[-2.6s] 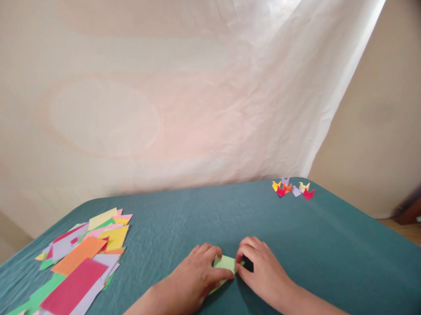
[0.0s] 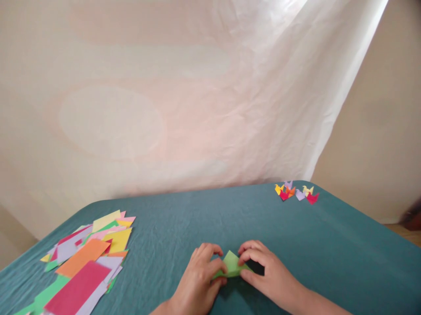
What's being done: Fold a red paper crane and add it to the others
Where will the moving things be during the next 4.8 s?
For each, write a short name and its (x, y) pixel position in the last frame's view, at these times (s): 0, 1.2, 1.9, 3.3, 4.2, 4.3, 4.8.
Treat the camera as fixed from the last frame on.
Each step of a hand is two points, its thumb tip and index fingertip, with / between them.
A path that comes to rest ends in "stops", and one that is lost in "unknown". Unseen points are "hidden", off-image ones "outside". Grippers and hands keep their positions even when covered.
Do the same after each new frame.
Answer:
light green origami paper: (231, 265) (222, 278) (235, 268) (234, 267) (234, 287) stops
left hand: (222, 278)/(228, 275) (222, 258)/(220, 244) (235, 273)/(241, 269) (238, 273)/(237, 279) (236, 273)/(237, 271) (237, 275)/(236, 278) (236, 274)/(235, 280)
right hand: (244, 270)/(242, 270) (246, 279)/(228, 281) (242, 269)/(246, 271) (239, 264)/(242, 271) (235, 275)/(240, 286) (234, 278)/(240, 287) (233, 281)/(240, 290)

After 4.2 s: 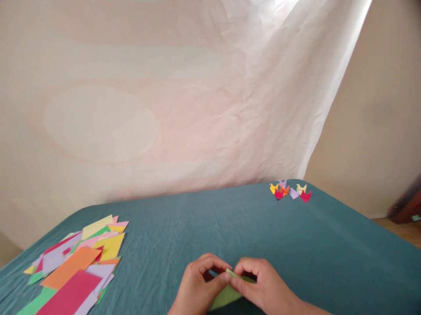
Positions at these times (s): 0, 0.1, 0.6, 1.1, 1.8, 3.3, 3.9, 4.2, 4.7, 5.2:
light green origami paper: (229, 290) (228, 292) (228, 293) (226, 283) (225, 277) (229, 299) (229, 299) (229, 299) (231, 299) (233, 297)
left hand: (231, 276)/(232, 274) (232, 278)/(231, 281) (231, 277)/(230, 283) (226, 267)/(224, 273) (222, 262)/(219, 271) (227, 281)/(228, 287) (223, 278)/(229, 284) (223, 277)/(229, 277) (231, 288)/(234, 294) (231, 304)/(241, 298)
right hand: (230, 278)/(236, 289) (229, 281)/(235, 290) (228, 284)/(236, 293) (231, 280)/(238, 286) (234, 272)/(242, 279) (235, 279)/(236, 288) (241, 283)/(236, 295) (237, 288)/(235, 297) (240, 304)/(243, 307) (248, 312)/(250, 313)

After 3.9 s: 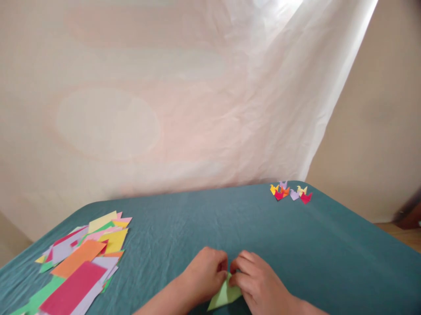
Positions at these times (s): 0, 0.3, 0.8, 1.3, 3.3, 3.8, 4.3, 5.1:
light green origami paper: (226, 293) (225, 293) (227, 293) (229, 291) (230, 290) (230, 292) (237, 277) (234, 252)
left hand: (221, 273)/(226, 279) (220, 273)/(226, 273) (228, 283)/(230, 289) (227, 297)/(236, 292) outside (200, 293)/(207, 291) (223, 281)/(230, 281) (222, 260)/(226, 254)
right hand: (237, 279)/(232, 290) (233, 283)/(231, 292) (236, 298)/(239, 301) (243, 306)/(245, 307) (267, 299)/(262, 307) (262, 252)/(252, 261) (254, 251)/(245, 251) (246, 248)/(250, 251)

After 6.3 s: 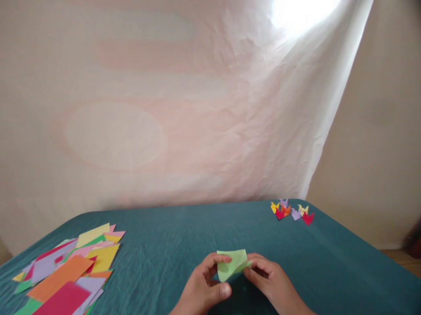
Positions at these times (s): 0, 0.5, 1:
light green origami paper: (232, 264) (233, 271) (235, 277)
left hand: (232, 290)/(232, 265) (231, 273)/(224, 279) (235, 277)/(231, 266)
right hand: (245, 270)/(240, 274) (244, 274)/(248, 281) (240, 277)/(242, 283)

